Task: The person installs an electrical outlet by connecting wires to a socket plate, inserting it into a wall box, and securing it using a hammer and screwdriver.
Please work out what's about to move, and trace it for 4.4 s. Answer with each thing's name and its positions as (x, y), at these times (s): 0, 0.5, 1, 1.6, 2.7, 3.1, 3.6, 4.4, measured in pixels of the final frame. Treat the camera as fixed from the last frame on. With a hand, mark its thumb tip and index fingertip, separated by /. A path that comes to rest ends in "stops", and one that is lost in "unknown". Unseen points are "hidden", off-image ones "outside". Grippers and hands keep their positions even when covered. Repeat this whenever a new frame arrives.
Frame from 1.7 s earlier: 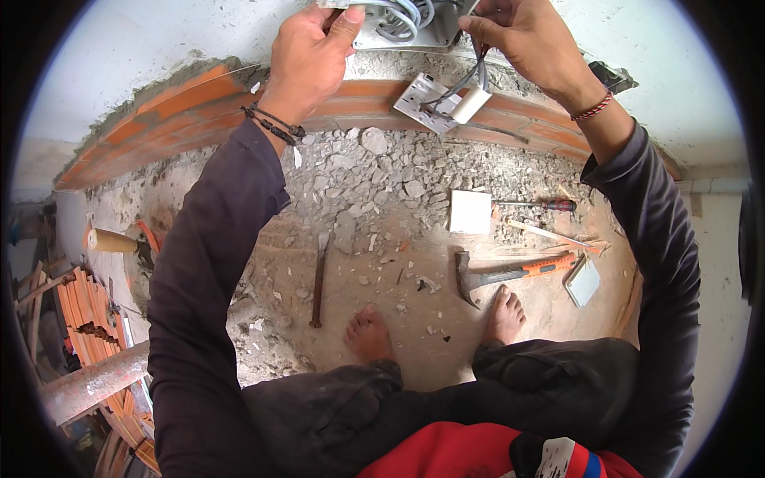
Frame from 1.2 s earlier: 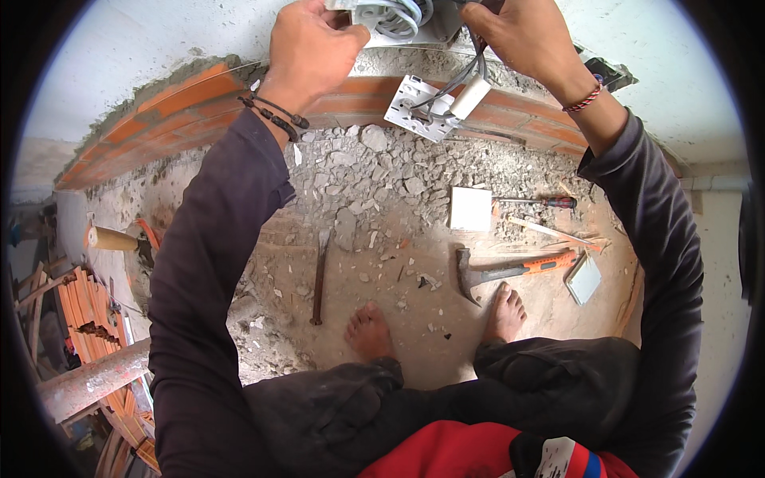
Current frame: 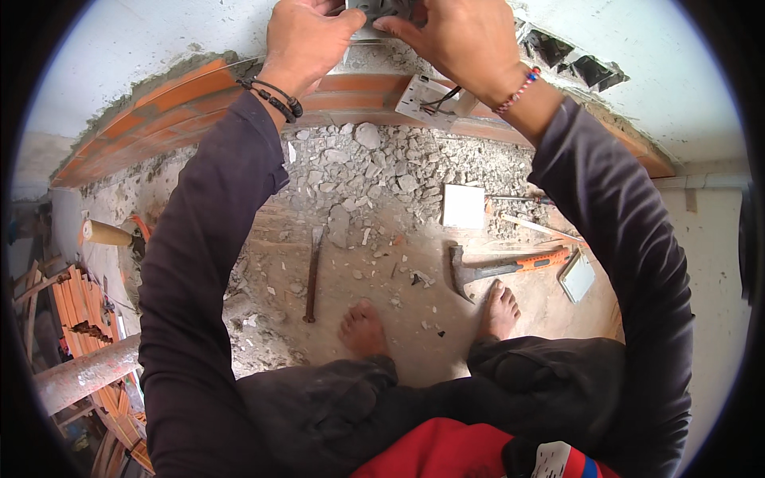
bundle of grey network cables: (380, 12) (376, 17) (376, 21) (374, 18) (396, 32) (389, 15) (391, 20) (382, 26)
left hand: (350, 18)/(357, 12) (358, 4)/outside (365, 8)/outside (366, 1)/(343, 2) (370, 34)/(373, 16) (367, 22)/(376, 14) (374, 27)/(383, 13) (362, 30)/(374, 9)
right hand: (403, 17)/outside (397, 16)/outside (393, 31)/(398, 11) (389, 19)/(395, 14) (411, 63)/(402, 75) (396, 45)/(384, 59) (412, 81)/(414, 79) (421, 38)/(420, 39)

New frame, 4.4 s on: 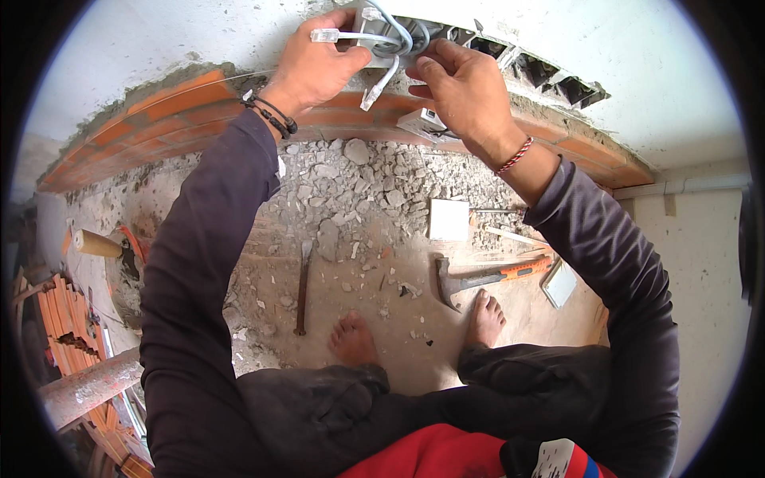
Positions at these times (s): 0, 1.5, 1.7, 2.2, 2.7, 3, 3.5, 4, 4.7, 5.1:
white square socket plate: (426, 125) (426, 125) (426, 125) (426, 125) (426, 125) (426, 125) (425, 127) (457, 148) (412, 51) (462, 58)
bundle of grey network cables: (380, 45) (375, 28) (369, 28) (370, 25) (363, 18) (358, 25) (362, 23) (363, 23) (346, 12) (362, 26)
cream coupler with grey cable: hidden (442, 115) (453, 115) (476, 116) (498, 118) (491, 118) (481, 117) (520, 67) outside hidden
left hand: (360, 48)/(372, 27) (383, 31)/(386, 7) (363, 35)/(370, 10) (373, 27)/(380, 6) (351, 30)/(363, 23) (356, 26)/(368, 28) (356, 28)/(368, 33) (363, 26)/(372, 31) (363, 31)/(378, 15) (355, 26)/(373, 21)
right hand: (417, 59)/(415, 59) (427, 53)/(409, 38) (416, 54)/(410, 47) (436, 52)/(434, 48) (501, 71)/(502, 60) (486, 85)/(485, 75) (512, 144)/(477, 100) (544, 90)/(519, 78) outside outside/(497, 2)

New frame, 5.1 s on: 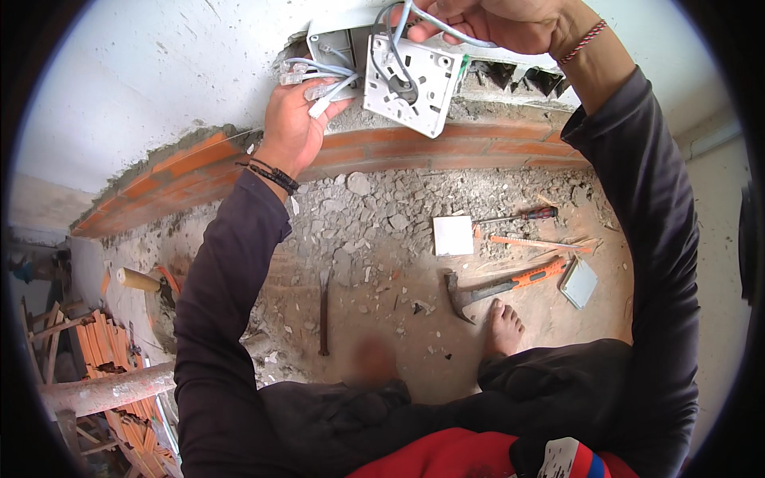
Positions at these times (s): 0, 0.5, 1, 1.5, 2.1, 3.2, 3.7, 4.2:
white square socket plate: (410, 84) (414, 96) (362, 59) (320, 56) (270, 61) (263, 78) hidden hidden
bundle of grey network cables: (319, 79) (315, 73) (302, 79) (339, 75) stops
cream coupler with grey cable: hidden hidden hidden outside hidden (279, 5) hidden hidden
left hand: (316, 79)/(330, 71) (306, 70)/(317, 48) (284, 82)/(306, 65) (295, 7)/(286, 7) outside/(282, 8) (269, 9)/(272, 10) unknown
right hand: (410, 9)/(409, 26) (405, 19)/(407, 27) outside outside (427, 78)/(426, 79) (461, 187)/(459, 185) (491, 248)/(487, 249) (423, 294)/(419, 293)

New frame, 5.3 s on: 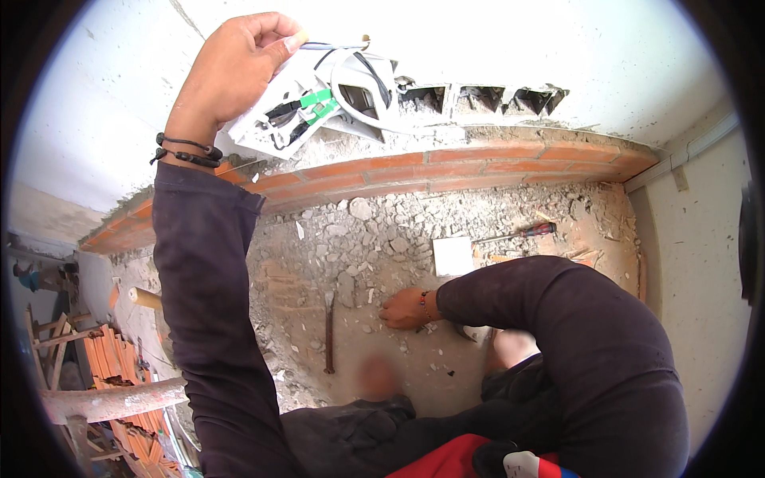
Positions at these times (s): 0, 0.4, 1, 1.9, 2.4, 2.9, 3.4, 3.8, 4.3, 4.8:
white square socket plate: (285, 114) (291, 116) (294, 104) (291, 99) (291, 61) (291, 58) (282, 50) stops
cream coupler with grey cable: (299, 38) (301, 39) (304, 34) (300, 25) outside hidden hidden hidden hidden hidden
small nail: hidden hidden (339, 26) hidden hidden hidden hidden hidden outside outside
left hand: (297, 41)/(295, 46) (297, 42)/(294, 47) (303, 37)/(307, 31) (301, 36)/(299, 21) outside/(296, 2) outside outside outside outside outside
right hand: (398, 323)/(391, 319) (431, 237)/(409, 230) (355, 37)/(355, 30) (323, 39)/(307, 33) (342, 4)/outside outside outside outside (486, 154)/(488, 160) (495, 317)/(494, 301)

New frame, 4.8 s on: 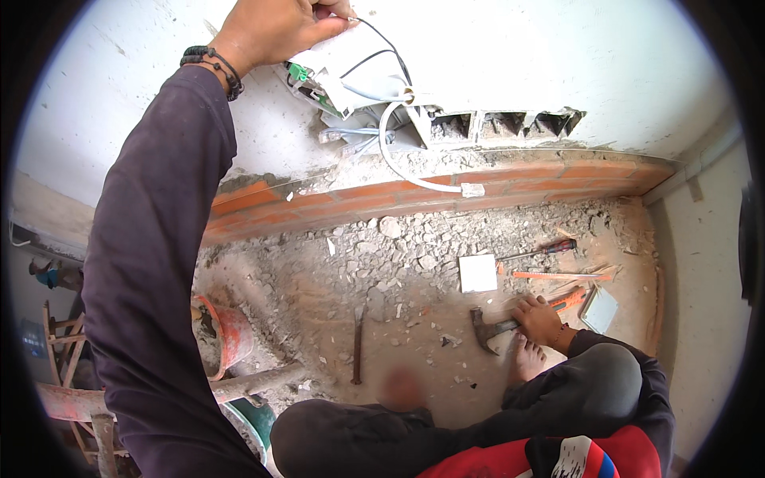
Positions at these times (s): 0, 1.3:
claw hammer with orange handle: (526, 317) (466, 59)
right hand: (517, 331)/(516, 316) (471, 85)/(476, 66)

